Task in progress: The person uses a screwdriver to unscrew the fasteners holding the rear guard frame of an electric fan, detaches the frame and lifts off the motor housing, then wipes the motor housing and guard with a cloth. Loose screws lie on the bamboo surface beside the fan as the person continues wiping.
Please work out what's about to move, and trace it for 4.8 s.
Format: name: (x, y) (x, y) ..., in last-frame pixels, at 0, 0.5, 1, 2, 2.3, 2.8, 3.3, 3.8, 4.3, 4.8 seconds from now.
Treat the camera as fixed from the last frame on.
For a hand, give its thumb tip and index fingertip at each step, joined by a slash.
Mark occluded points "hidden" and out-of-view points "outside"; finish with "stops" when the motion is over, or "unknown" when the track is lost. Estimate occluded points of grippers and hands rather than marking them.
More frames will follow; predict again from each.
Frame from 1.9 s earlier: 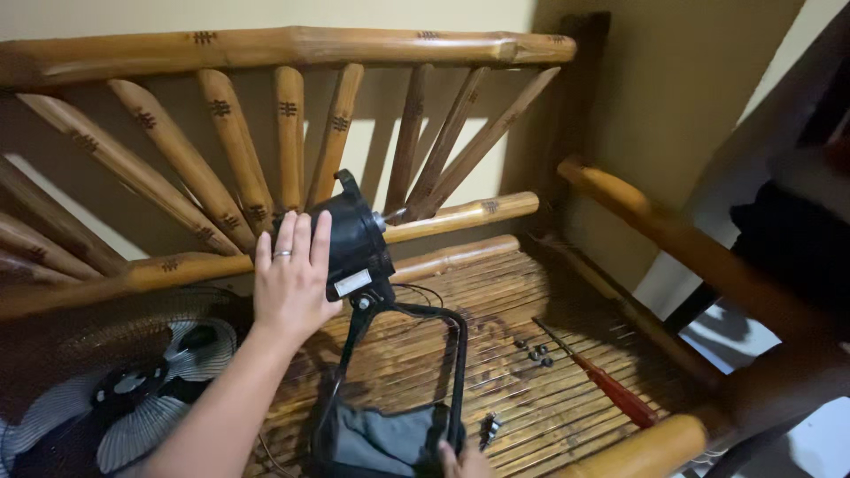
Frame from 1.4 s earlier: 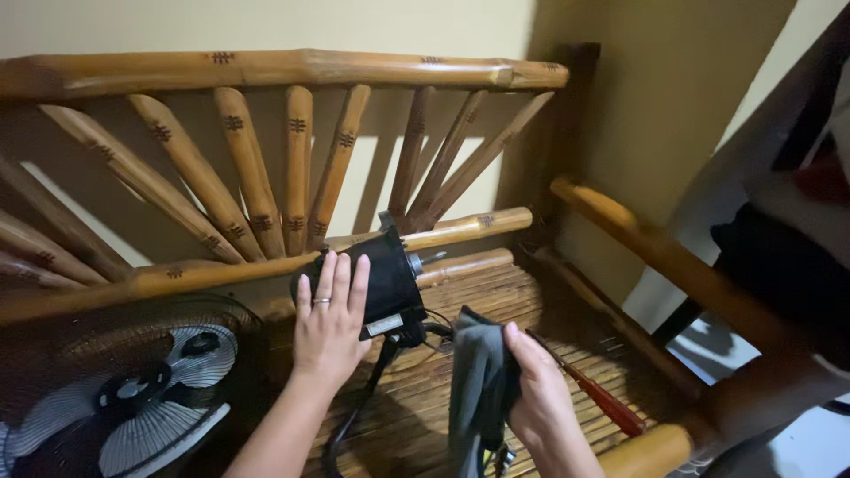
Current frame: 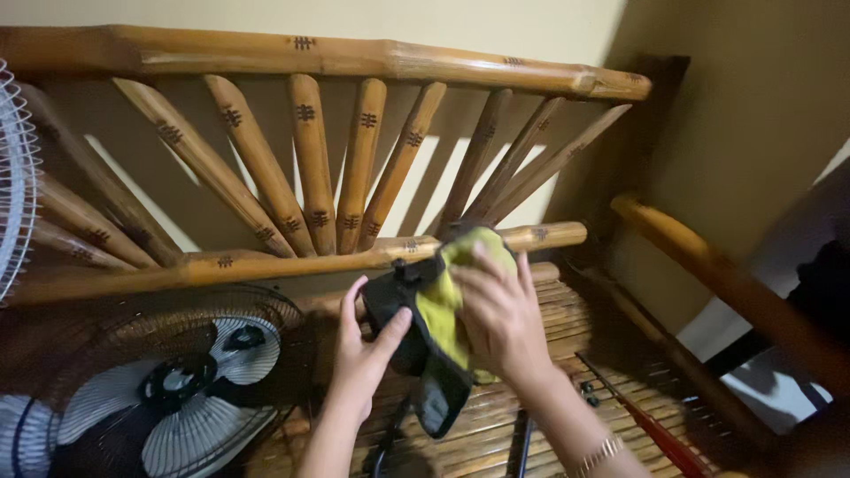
black fan motor housing with stand: (404, 319) (421, 302) (411, 308) (419, 306) (430, 287) (438, 288) (443, 280) (422, 304) (434, 279) (428, 284)
yellow and gray cloth: (449, 319) (455, 363) (489, 298) (452, 307) (441, 342) (448, 330) (439, 346) (474, 304) (428, 348) (474, 305)
left hand: (408, 315)/(369, 278) (437, 354)/(360, 301) (446, 352)/(374, 291) (440, 330)/(378, 291) (400, 312)/(378, 290) (379, 297)/(372, 281) (399, 304)/(366, 279) (401, 303)/(363, 277) (410, 310)/(376, 281) (423, 316)/(368, 287)
right hand: (465, 301)/(458, 291) (458, 366)/(454, 316) (400, 316)/(414, 267) (436, 292)/(424, 270) (440, 342)/(429, 295) (407, 287)/(405, 261) (432, 356)/(417, 313) (410, 253)/(409, 252) (427, 355)/(427, 306) (490, 260)/(508, 229)

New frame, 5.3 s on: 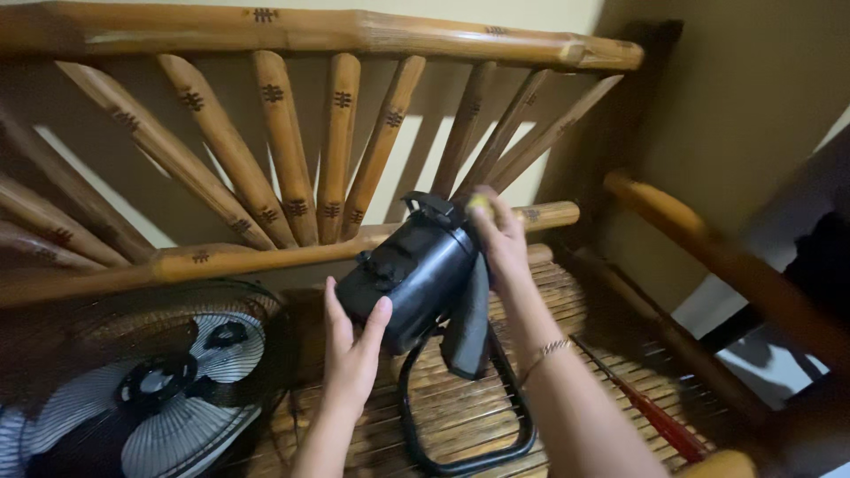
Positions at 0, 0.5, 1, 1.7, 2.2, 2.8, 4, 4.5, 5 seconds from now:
black fan motor housing with stand: (412, 279) (385, 277) (404, 277) (424, 306) (425, 307) (408, 315) (421, 310) stops
yellow and gray cloth: (471, 292) (445, 343) (431, 348) (465, 267) (467, 284) (404, 290) (478, 328) (482, 329) (462, 310)
left hand: (383, 303)/(332, 278) (312, 230)/(300, 229) (415, 238)/(408, 225) (423, 246)/(438, 240) (357, 232)/(433, 243) (343, 230)/(411, 233) (366, 235)/(406, 209) (397, 233)/(409, 207) (424, 219)/(442, 226)
right hand: (477, 210)/(475, 194) (436, 274)/(448, 282) (440, 291)/(449, 287) (465, 271)/(465, 262) (463, 280)/(456, 262) (424, 302)/(411, 293) (452, 278)/(458, 253) (446, 271)/(453, 251) (450, 268)/(465, 251)

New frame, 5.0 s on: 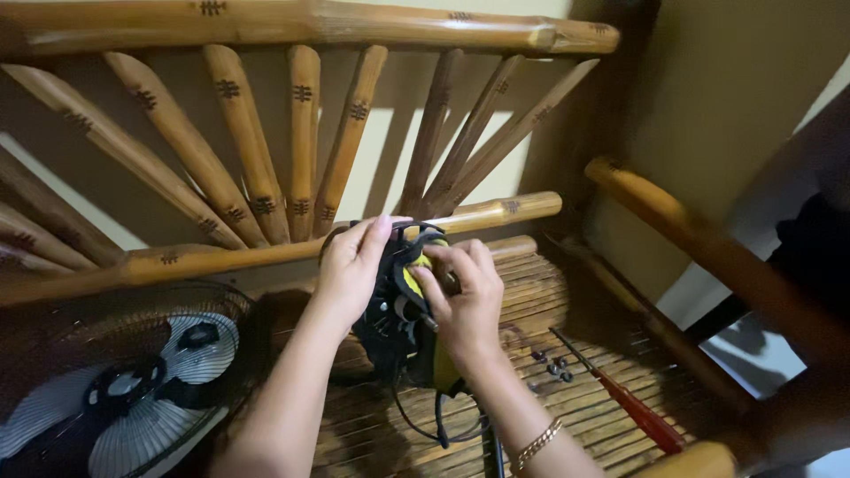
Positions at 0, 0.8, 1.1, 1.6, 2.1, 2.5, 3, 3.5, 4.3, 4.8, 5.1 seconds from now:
yellow and gray cloth: (428, 312) (426, 259) (449, 322) (454, 322) (374, 253) (439, 336) (459, 332) (453, 324) (463, 353) (459, 356) (450, 350)
left hand: (385, 218)/(408, 224) (310, 227)/(376, 218) (338, 228)/(371, 223) (342, 225)/(371, 216) (316, 229)/(362, 213) (311, 230)/(365, 214) (316, 230)/(367, 216) (319, 228)/(368, 215) (339, 228)/(364, 224) (330, 228)/(368, 223) (336, 232)/(368, 218)
right hand: (414, 268)/(430, 249) (412, 249)/(417, 236) (396, 251)/(385, 237) (439, 237)/(441, 232) (388, 251)/(384, 239) (441, 270)/(433, 258) (444, 271)/(441, 267) (446, 281)/(447, 266) (439, 272)/(437, 248) (417, 274)/(418, 250) (418, 275)/(417, 254)

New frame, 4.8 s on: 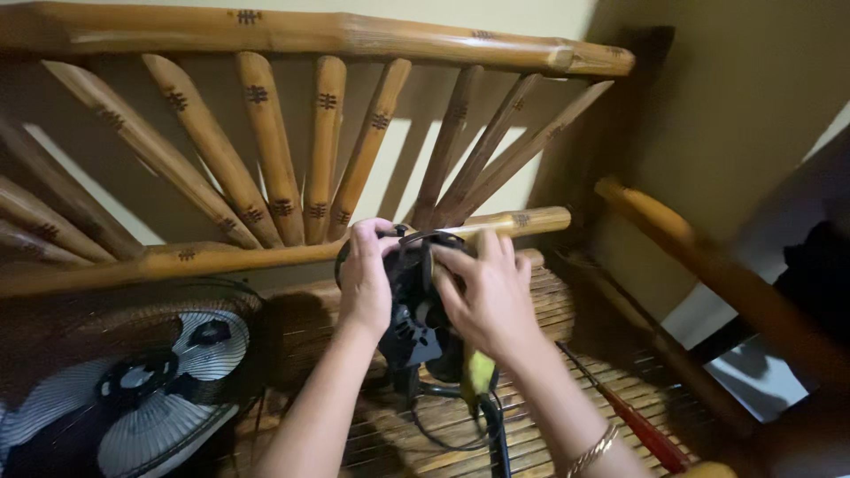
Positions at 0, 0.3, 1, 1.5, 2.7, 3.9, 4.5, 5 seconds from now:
black fan motor housing with stand: (412, 308) (413, 304) (404, 310) (401, 311) (414, 300) (418, 300) (399, 290) (383, 278)
yellow and gray cloth: (474, 356) (467, 349) (460, 365) (463, 350) (435, 399) (429, 382) (421, 349) (413, 339)
left hand: (358, 229)/(390, 226) (363, 232)/(390, 221) (355, 229)/(394, 219) (347, 227)/(391, 215) (353, 225)/(395, 215) (376, 225)/(390, 212) (411, 255)/(397, 232) (362, 233)/(333, 225)
right hand: (437, 276)/(438, 253) (438, 277)/(438, 257) (401, 294)/(414, 269) (414, 295)/(415, 269) (446, 338)/(458, 360) (404, 404)/(428, 352) (415, 369)/(427, 330) (410, 346)/(418, 315)

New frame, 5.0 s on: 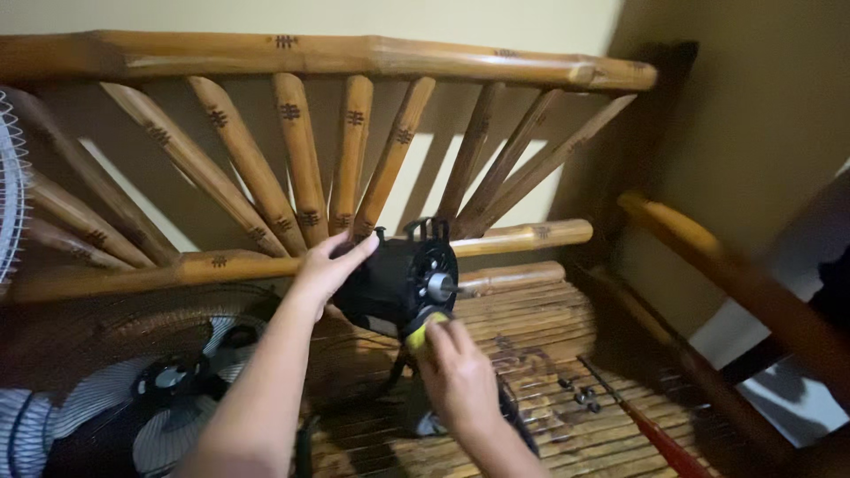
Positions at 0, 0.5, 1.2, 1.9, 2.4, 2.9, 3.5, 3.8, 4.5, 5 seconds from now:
black fan motor housing with stand: (396, 285) (378, 309) (405, 311) (410, 307) (398, 320) (402, 322) (412, 299) (410, 311) (409, 320) (430, 314)
yellow and gray cloth: (425, 345) (445, 351) (472, 306) (471, 338) (449, 271) (450, 307) (473, 332) (435, 272) (436, 304) (427, 417)
left hand: (375, 242)/(347, 234) (331, 285)/(322, 281) (416, 374)/(336, 300) (420, 363)/(340, 299) (429, 359)/(339, 294) (429, 371)/(339, 294) (432, 361)/(346, 296) (433, 363)/(349, 294) (433, 376)/(349, 301) (368, 314)/(390, 318)
right hand: (422, 352)/(429, 322) (449, 341)/(456, 324) (460, 288)/(459, 266) (453, 367)/(467, 321) (400, 278)/(407, 262) (412, 269)/(419, 270) (497, 300)/(490, 276) (415, 250)/(416, 240) (374, 317)/(389, 273) (476, 343)/(474, 289)

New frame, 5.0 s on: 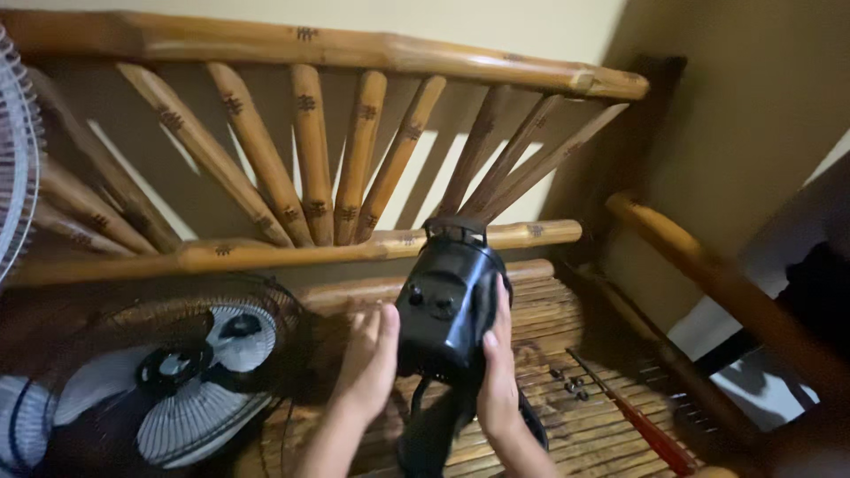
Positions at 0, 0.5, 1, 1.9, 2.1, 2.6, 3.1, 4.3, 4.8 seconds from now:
black fan motor housing with stand: (448, 303) (438, 302) (436, 294) (441, 291) (460, 289) (517, 305) (516, 298) (478, 280) (484, 271)
yellow and gray cloth: (445, 398) (495, 357) (476, 333) (482, 325) (507, 325) (581, 360) (555, 379) (530, 316) (503, 315)
left hand: (391, 300)/(403, 307) (487, 382)/(424, 350) (447, 229)/(430, 223) (401, 413)/(388, 385) (418, 424)/(405, 383) (488, 355)/(458, 295) (484, 287)/(483, 277) (439, 254)/(428, 254) (484, 220)/(476, 236)
right hand: (494, 330)/(491, 280) (517, 297)/(489, 284) (441, 375)/(485, 275) (441, 373)/(471, 277) (463, 367)/(500, 278) (539, 381)/(586, 286) (524, 360)/(583, 286) (483, 360)/(511, 305) (452, 343)/(445, 279)

